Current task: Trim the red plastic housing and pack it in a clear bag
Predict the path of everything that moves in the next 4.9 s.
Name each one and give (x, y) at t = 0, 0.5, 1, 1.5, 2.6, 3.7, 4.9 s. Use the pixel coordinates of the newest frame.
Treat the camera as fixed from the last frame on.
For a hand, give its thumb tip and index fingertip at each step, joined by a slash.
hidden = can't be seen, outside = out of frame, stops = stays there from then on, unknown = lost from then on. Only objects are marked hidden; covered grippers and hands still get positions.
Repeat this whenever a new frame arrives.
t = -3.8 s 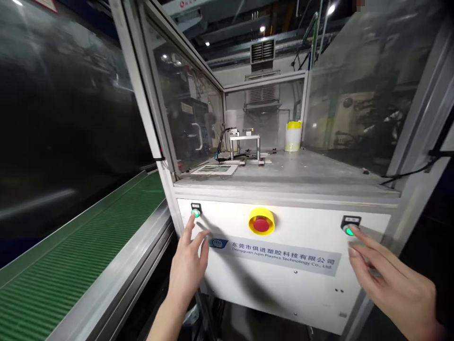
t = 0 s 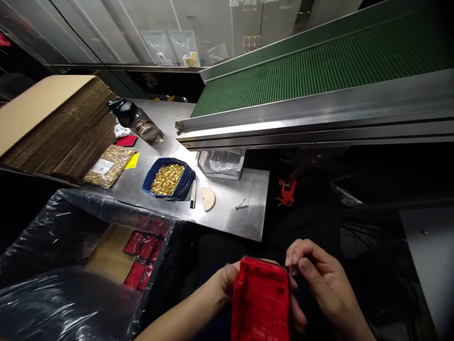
red plastic housing with black trim: (261, 301) (286, 320) (283, 319) (283, 315) (281, 310) (281, 308) (227, 266)
left hand: (227, 275)/(293, 290) (262, 316)/(319, 327) (257, 306)/(300, 322) (257, 302)/(302, 307) (255, 298)/(299, 296) (256, 300)/(297, 290) (204, 243)/(248, 247)
right hand: (301, 260)/(295, 266) (283, 263)/(280, 281) (287, 254)/(283, 278) (287, 252)/(285, 279) (291, 250)/(287, 274) (335, 237)/(324, 258) (242, 207)/(243, 203)

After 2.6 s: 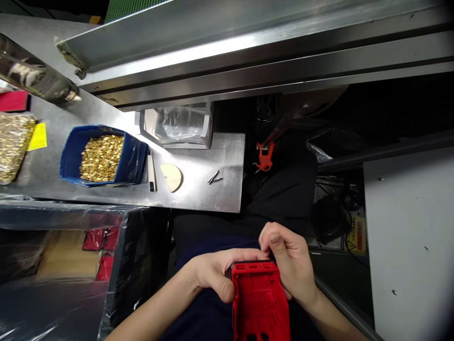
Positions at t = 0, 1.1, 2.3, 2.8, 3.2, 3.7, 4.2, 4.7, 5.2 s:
red plastic housing with black trim: (260, 303) (260, 305) (195, 265) (218, 261) (237, 263) (241, 268) (242, 268) (240, 270) (239, 260)
small metal nail clipper: (214, 178) (214, 178) (213, 182) (229, 193) (249, 216) (236, 240) (235, 240) (235, 240) (250, 212)
left hand: (228, 308)/(277, 274) (229, 309)/(275, 273) (159, 245)/(220, 232) (184, 244)/(235, 230) (211, 257)/(245, 223) (229, 270)/(249, 225) (231, 267)/(250, 226) (232, 267)/(256, 241) (224, 260)/(247, 225)
right hand: (270, 234)/(265, 258) (317, 210)/(304, 233) (213, 185)/(213, 180) (223, 199)/(226, 196) (249, 221)/(247, 213) (240, 251)/(231, 239) (239, 248)/(236, 239) (238, 246)/(238, 238) (249, 219)/(249, 210)

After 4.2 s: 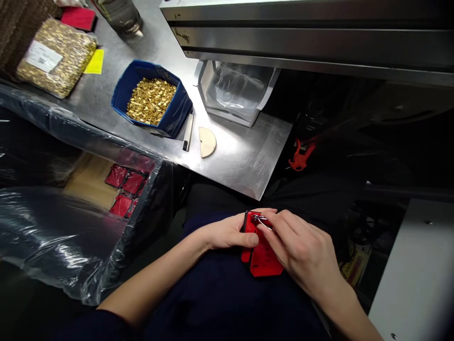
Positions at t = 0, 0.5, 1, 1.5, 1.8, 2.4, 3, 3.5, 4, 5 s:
red plastic housing with black trim: (263, 246) (263, 247) (261, 239) (259, 236) (260, 235) (260, 230) (260, 224) (262, 224) (258, 221) (251, 207)
small metal nail clipper: (260, 219) (259, 220) (283, 198) (279, 177) (266, 214) (253, 162) stops
left hand: (259, 241)/(276, 212) (263, 240)/(281, 228) (252, 232)/(273, 210) (257, 243)/(268, 207) (264, 243)/(270, 206) (265, 236)/(268, 202) (270, 214)/(260, 199) (264, 203)/(270, 195) (254, 188)/(264, 194) (246, 186)/(259, 193)
right hand: (265, 228)/(263, 218) (264, 225)/(263, 219) (282, 204)/(283, 196) (273, 182)/(277, 180) (272, 221)/(267, 212) (253, 167)/(254, 162) (264, 254)/(265, 241) (254, 248)/(259, 243) (250, 243)/(252, 239) (249, 227)/(247, 217)

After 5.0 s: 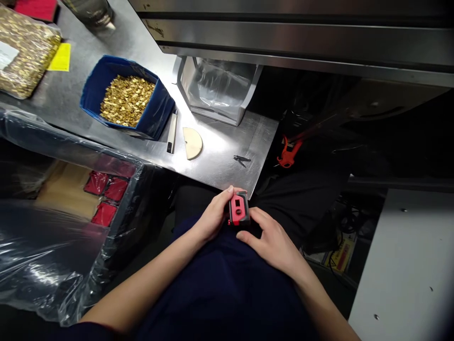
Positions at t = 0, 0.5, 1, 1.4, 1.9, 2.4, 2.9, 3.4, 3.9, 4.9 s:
red plastic housing with black trim: (239, 209) (240, 212) (244, 217) (251, 210) (267, 208) (189, 232) (195, 228) (205, 224) (203, 222) (205, 219)
beige half-round sponge: (192, 143) (192, 143) (192, 143) (192, 143) (192, 143) (192, 143) (207, 180) (206, 231) (209, 216) (212, 212)
left hand: (234, 188)/(247, 194) (231, 182)/(245, 192) (241, 190)/(253, 191) (262, 248)/(252, 181) (218, 201)/(231, 182) (169, 204)/(194, 197) (180, 202)/(202, 201) (199, 196)/(213, 201) (201, 194)/(215, 202) (203, 191)/(215, 201)
right hand: (238, 231)/(236, 220) (243, 220)/(242, 230) (245, 210)/(239, 219) (262, 195)/(256, 205) (276, 190)/(256, 196) (196, 158)/(201, 160) (204, 184)/(207, 173) (211, 235)/(214, 233) (212, 225)/(216, 221) (215, 219)/(221, 219)

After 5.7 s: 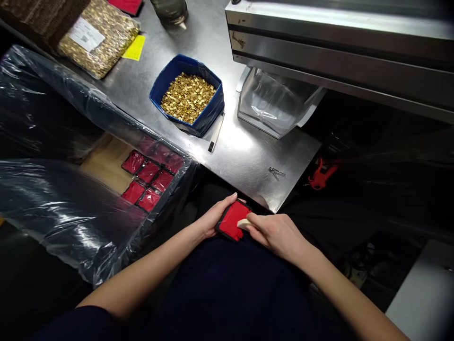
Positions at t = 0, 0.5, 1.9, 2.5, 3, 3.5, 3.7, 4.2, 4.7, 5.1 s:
beige half-round sponge: (244, 224) (241, 218) (246, 220) (246, 220) (238, 217) (248, 188) (241, 160) stops
orange air blow gun: (321, 174) (321, 174) (321, 174) (321, 174) (321, 174) (321, 174) (321, 174) (314, 175) (287, 244) (283, 246)
left hand: (237, 194)/(245, 203) (237, 192)/(245, 203) (236, 193)/(245, 203) (237, 192)/(244, 203) (237, 192)/(244, 205) (232, 189)/(243, 204) (228, 189)/(242, 199) (235, 196)/(244, 196) (229, 218)/(227, 198) (230, 237)/(224, 199)
right hand: (247, 225)/(247, 227) (248, 227)/(246, 223) (248, 227)/(248, 227) (249, 226)/(249, 228) (245, 224)/(247, 226) (243, 185)/(244, 182) (277, 167)/(278, 161) (319, 180)/(310, 168) (297, 229)/(290, 234) (306, 255)/(304, 253)

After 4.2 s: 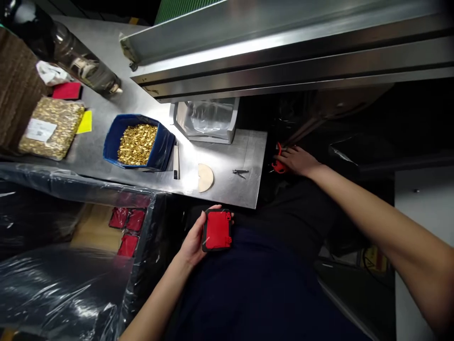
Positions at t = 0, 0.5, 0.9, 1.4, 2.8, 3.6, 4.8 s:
red plastic housing with black trim: (218, 230) (210, 240) (207, 240) (200, 249) (224, 229) (243, 206) (241, 191)
orange air blow gun: (279, 161) (266, 235) (262, 238) (272, 216) (274, 160) (283, 156) (283, 156)
left hand: (207, 211)/(220, 207) (202, 234)/(204, 216) (209, 251)/(202, 218) (182, 244)/(204, 210) (212, 214)/(227, 202) (223, 187)/(219, 179) (207, 116)/(205, 115)
right hand: (285, 163)/(274, 156) (270, 217)/(267, 225) (282, 238)/(281, 237) (293, 215)/(293, 218) (272, 159)/(272, 150) (249, 215)/(252, 228) (279, 196)/(274, 198)

